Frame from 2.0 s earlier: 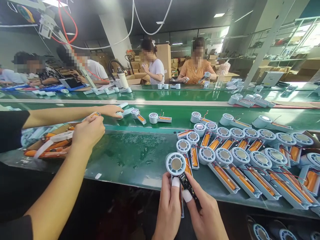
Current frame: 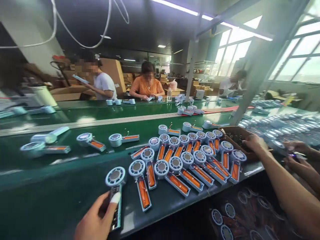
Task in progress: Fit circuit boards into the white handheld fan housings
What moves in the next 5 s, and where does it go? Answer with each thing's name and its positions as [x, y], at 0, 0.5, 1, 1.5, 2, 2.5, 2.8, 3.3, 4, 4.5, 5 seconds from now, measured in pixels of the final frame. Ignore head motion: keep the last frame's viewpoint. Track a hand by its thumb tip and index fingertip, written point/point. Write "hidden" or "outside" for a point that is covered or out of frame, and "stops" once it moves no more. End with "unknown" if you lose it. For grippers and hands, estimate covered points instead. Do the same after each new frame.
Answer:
white handheld fan housing: [141, 183] [141, 183] [136, 178] [136, 200] [138, 203] [137, 207] stops
black circuit board: hidden [130, 207] [114, 226] [119, 223] [116, 223] [121, 218] [115, 219] [110, 227] [115, 228] [116, 233] [120, 234]
right hand: [240, 137]/[243, 137] [140, 200]/[134, 208] [138, 186]/[134, 192] [138, 202]/[134, 208] [137, 207]/[135, 205] [142, 211]/[132, 202] [146, 210]/[131, 203] [135, 212]/[125, 219] [135, 217]/[126, 224] [136, 213]/[128, 222] [136, 214]/[128, 224]

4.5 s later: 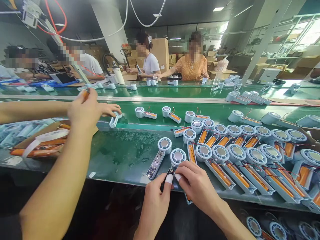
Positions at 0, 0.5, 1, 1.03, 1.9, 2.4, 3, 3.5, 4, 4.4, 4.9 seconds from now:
black circuit board: [166, 179] [168, 181] [170, 179] [170, 179] [167, 179] [171, 177] [172, 174] [170, 178] [172, 176] [167, 178] hidden
left hand: [172, 175]/[173, 189] [169, 179]/[174, 182] [171, 180]/[176, 187] [171, 180]/[176, 188] [168, 181]/[171, 178] [170, 179]/[174, 172] [172, 179]/[175, 176] [171, 178]/[172, 172] [170, 180]/[174, 172] [168, 180]/[170, 168] [165, 190]/[178, 171]
right hand: [181, 174]/[174, 177] [181, 175]/[175, 179] [180, 175]/[173, 175] [180, 175]/[173, 176] [185, 168]/[179, 168] [183, 177]/[173, 160] [181, 178]/[173, 179] [181, 172]/[173, 175] [178, 173]/[171, 177] [185, 169]/[181, 166] [187, 173]/[180, 173]

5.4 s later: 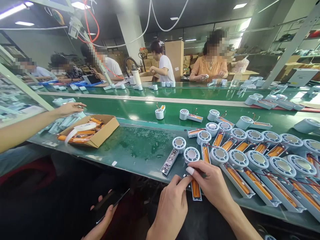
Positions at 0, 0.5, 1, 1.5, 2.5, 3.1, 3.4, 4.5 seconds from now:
black circuit board: hidden hidden hidden [182, 176] [187, 171] [186, 169] [187, 170] [189, 172]
left hand: [178, 189]/[194, 175] [176, 184]/[188, 167] [179, 189]/[195, 174] [179, 178]/[180, 169] [181, 181]/[187, 170] [182, 182]/[189, 170] [180, 179]/[187, 170] [182, 180]/[191, 172]

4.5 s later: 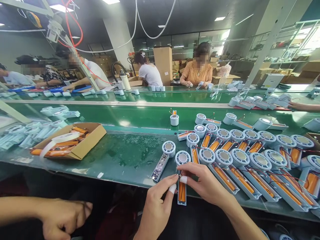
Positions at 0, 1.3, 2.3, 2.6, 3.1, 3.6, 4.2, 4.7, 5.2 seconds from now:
white handheld fan housing: [182, 174] [184, 175] [184, 184] [182, 183] [177, 178] [179, 180] [181, 179] [178, 176] [176, 175]
black circuit board: [178, 177] [178, 176] [204, 197] [198, 180] [195, 193] [192, 208] [195, 199] [188, 190] [181, 189]
left hand: [172, 185]/[180, 176] [173, 184]/[180, 177] [193, 191]/[185, 174] [187, 183]/[186, 175] [174, 177]/[173, 172] [177, 184]/[177, 181] [182, 183]/[180, 174] [176, 179]/[176, 171] [173, 181]/[166, 172]
right hand: [181, 177]/[177, 175] [180, 176]/[179, 179] [187, 181]/[186, 185] [192, 185]/[190, 180] [192, 179]/[189, 182] [185, 211]/[192, 222] [187, 182]/[191, 204] [189, 199]/[184, 180] [185, 200]/[182, 175]

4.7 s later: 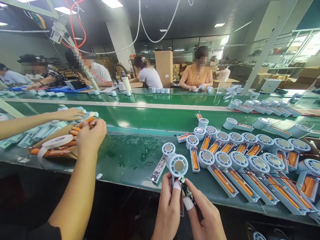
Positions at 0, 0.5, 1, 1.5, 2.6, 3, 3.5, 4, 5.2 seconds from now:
black circuit board: [159, 169] [159, 169] [159, 169] [163, 163] [161, 170] stops
white handheld fan housing: [178, 178] [176, 176] [177, 175] [182, 167] [182, 165] [182, 164] [182, 164] stops
black circuit board: [187, 191] [181, 191] [181, 192] [184, 177] [184, 174] [186, 174] [185, 174] [184, 174] [181, 174]
left hand: [176, 180]/[176, 172] [173, 183]/[166, 173] [174, 178]/[172, 171] [168, 174]/[170, 168] [161, 175]/[163, 167] [162, 175]/[162, 165] [162, 172]/[163, 163] [163, 169]/[165, 161] [163, 168]/[164, 162]
right hand: [189, 201]/[184, 182] [185, 202]/[182, 176] [183, 211]/[179, 175] [187, 187]/[185, 168] [191, 184]/[184, 173] [191, 184]/[184, 167] [191, 183]/[182, 166] [189, 183]/[182, 168] [181, 179]/[176, 167]

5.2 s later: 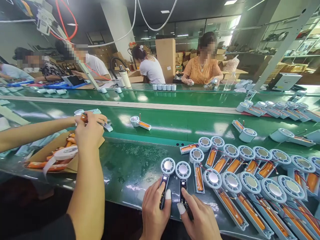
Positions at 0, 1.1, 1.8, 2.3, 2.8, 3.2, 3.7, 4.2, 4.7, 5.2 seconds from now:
white handheld fan housing: [166, 179] [173, 124] [193, 119] stops
black circuit board: [163, 189] [169, 129] [191, 122] stops
white handheld fan housing: [183, 183] [180, 127] [200, 121] stops
black circuit board: [185, 195] [175, 132] [196, 125] stops
white handheld fan housing: [140, 123] [140, 123] [149, 123] [153, 127] [164, 180] [184, 197] [184, 196] [181, 195] [179, 190] [179, 199]
white handheld fan housing: [245, 131] [245, 131] [238, 118] [184, 183] [191, 175] stops
black circuit board: hidden hidden hidden hidden hidden hidden hidden hidden [154, 203] [164, 201]
left hand: [165, 193]/[166, 184] [180, 131]/[176, 133] [153, 116]/[149, 113] [155, 120]/[151, 115] [170, 173]/[172, 163] [186, 169]/[178, 162] [186, 184]/[177, 168] [166, 195]/[169, 187] [156, 209]/[158, 210] [173, 199]/[174, 198]
right hand: [185, 205]/[179, 189] [244, 156]/[238, 156] [234, 121]/[234, 117] [181, 184]/[184, 187] [234, 187]/[221, 178] outside outside unknown

